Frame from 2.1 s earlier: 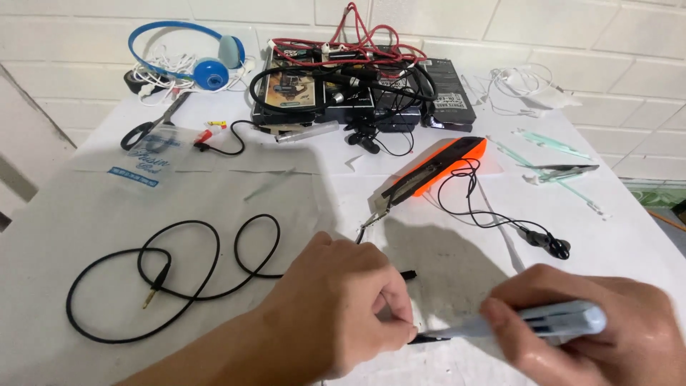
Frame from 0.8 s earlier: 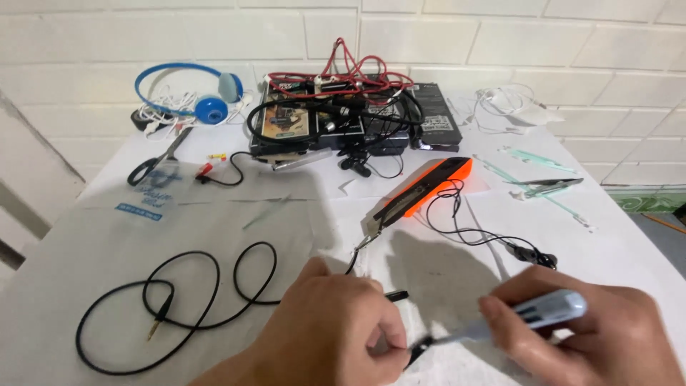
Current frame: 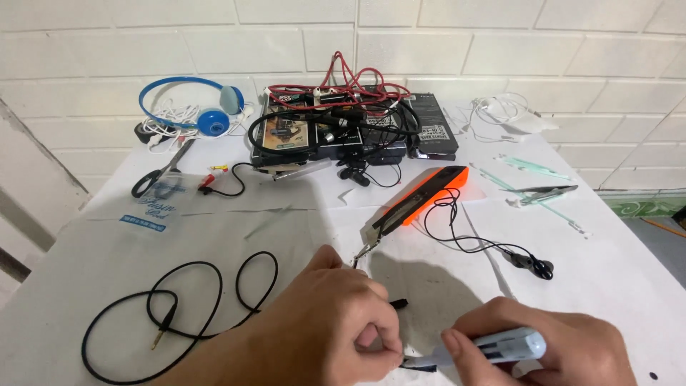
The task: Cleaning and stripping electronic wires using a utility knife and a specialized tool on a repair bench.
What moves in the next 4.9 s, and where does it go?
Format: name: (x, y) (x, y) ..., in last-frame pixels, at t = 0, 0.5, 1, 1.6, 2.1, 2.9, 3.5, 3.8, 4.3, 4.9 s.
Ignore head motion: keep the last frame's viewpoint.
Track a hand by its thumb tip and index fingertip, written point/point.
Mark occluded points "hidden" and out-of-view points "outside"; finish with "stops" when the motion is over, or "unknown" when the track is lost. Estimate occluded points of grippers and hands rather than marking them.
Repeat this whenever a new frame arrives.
light blue craft knife: (477, 351) (512, 352) (520, 331) (493, 338) (484, 332) (528, 305) (497, 286) (486, 319) (449, 330) (456, 325)
left hand: (384, 350)/(377, 366) (384, 365)/(380, 371) (384, 360)/(384, 374) (376, 360)/(380, 374) (378, 354)/(382, 360) (377, 357)/(384, 366) (377, 324)/(370, 308) (375, 311)/(370, 319) (373, 302)/(377, 310) (382, 315)/(377, 319)
right hand: (446, 337)/(459, 347) (490, 335)/(496, 345) (498, 315)/(504, 339) (477, 324)/(480, 341) (466, 320)/(471, 335) (501, 294)/(512, 314) (494, 297)/(479, 257) (484, 335)/(466, 303) (447, 336)/(438, 315) (452, 328)/(437, 308)

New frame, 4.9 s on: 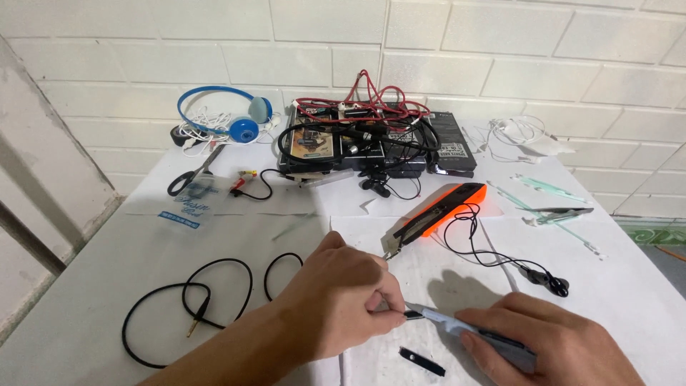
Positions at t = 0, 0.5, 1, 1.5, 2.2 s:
light blue craft knife: (472, 333) (456, 320) (453, 334) (456, 329) (470, 354)
plain black plastic casing half: (412, 314) (426, 311) stops
left hand: (401, 320)/(396, 323) (407, 318)/(398, 336) (410, 320)/(395, 345) stops
right hand: (468, 336)/(454, 317) (469, 340)/(451, 296) (464, 337)/(460, 337) (468, 350)/(454, 316) (468, 356)/(448, 326)

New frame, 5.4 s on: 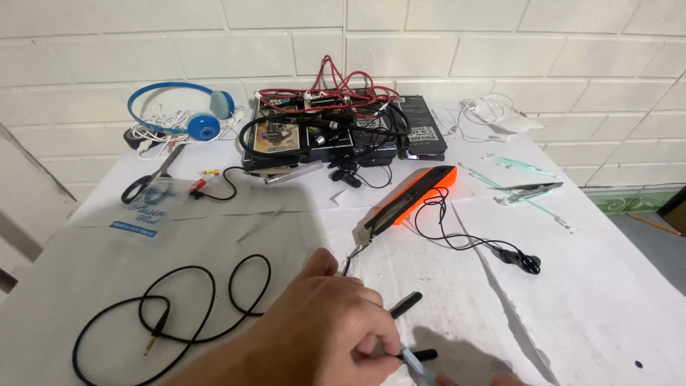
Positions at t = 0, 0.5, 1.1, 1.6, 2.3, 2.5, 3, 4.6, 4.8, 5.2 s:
light blue craft knife: hidden hidden (462, 337) (450, 345) (471, 343) (469, 342) (458, 352) outside stops
black plastic casing half with hole: (420, 356) (436, 358) (410, 322) (410, 331) (427, 325) (427, 322) (421, 330) (436, 362) stops
left hand: (392, 356)/(382, 360) (431, 382)/outside (399, 344)/(376, 361) (408, 354)/(370, 355) (422, 341)/(410, 354) (415, 333)/(393, 358) (415, 355)/(392, 357) unknown

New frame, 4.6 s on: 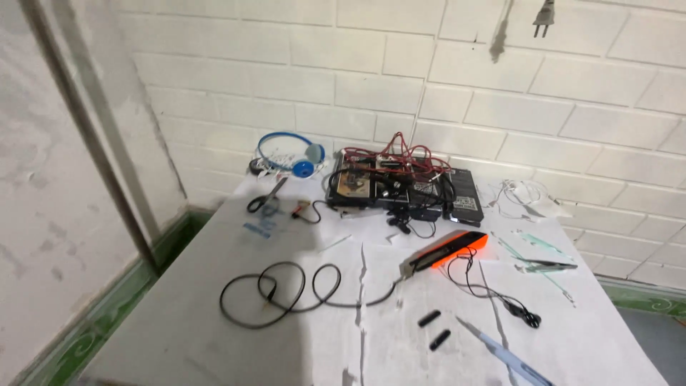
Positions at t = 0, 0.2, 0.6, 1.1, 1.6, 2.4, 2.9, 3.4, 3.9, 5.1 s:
light blue craft knife: (506, 355) (506, 355) (506, 355) (506, 355) (446, 245) (464, 255) (461, 280) (453, 271) (421, 289) (404, 292)
plain black plastic casing half: (429, 318) (429, 318) (429, 318) (435, 313) (442, 308) (437, 306) (437, 306) (437, 306) hidden hidden
black earphone cable with inline circuit board: (401, 279) (401, 279) (401, 279) (401, 279) (401, 279) (401, 279) (401, 279) (394, 279) (390, 284) (387, 284)

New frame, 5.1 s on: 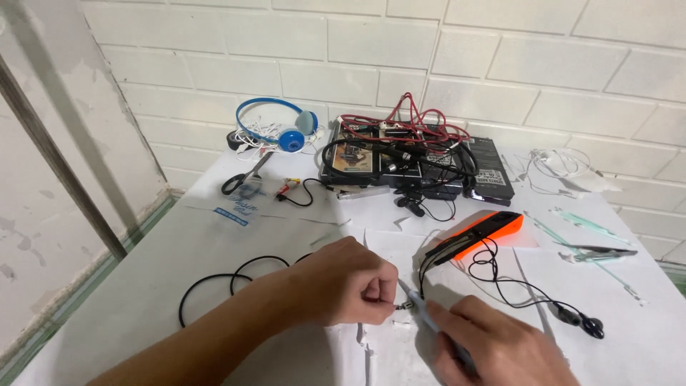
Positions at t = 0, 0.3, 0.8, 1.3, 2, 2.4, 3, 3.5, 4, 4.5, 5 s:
light blue craft knife: (434, 323) (436, 326) (449, 326) (451, 328) (441, 332) (439, 336) (449, 332) (451, 333) (444, 336) (440, 336) (462, 331)
right hand: (440, 334)/(428, 304) (441, 335)/(423, 304) (446, 336)/(434, 303) (449, 335)/(435, 301) (446, 350)/(434, 310) (436, 352)/(431, 311) (443, 346)/(430, 307) (440, 348)/(427, 309) (444, 349)/(429, 310) (445, 345)/(418, 309) (461, 340)/(430, 313)

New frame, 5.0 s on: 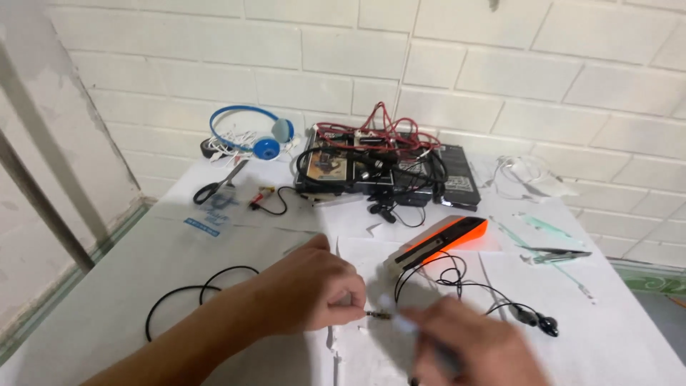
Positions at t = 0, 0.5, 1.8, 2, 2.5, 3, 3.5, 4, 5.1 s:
light blue craft knife: (420, 335) outside stops
plain black plastic casing half: hidden (435, 341) (435, 341) (435, 341) (404, 315) (377, 292) stops
black earphone cable with inline circuit board: (381, 315) (380, 310) (378, 311) (378, 311) (378, 311) (378, 311) (378, 311) (379, 311) (388, 274)
left hand: (361, 316)/(352, 318) (371, 323)/(373, 299) (369, 314)/(372, 300) (361, 275)/(370, 273) (363, 303)/(369, 286) (348, 297)/(371, 297) (356, 328)/(352, 311) (349, 322)/(347, 322) (350, 272)/(360, 268)
right hand: (425, 343)/(396, 317) outside/(546, 367) (466, 340)/(456, 331) (454, 367)/(452, 346) (457, 329)/(456, 315) (385, 285)/(394, 291) (414, 315)/(409, 304) (403, 318)/(406, 319) (419, 292)/(408, 277)

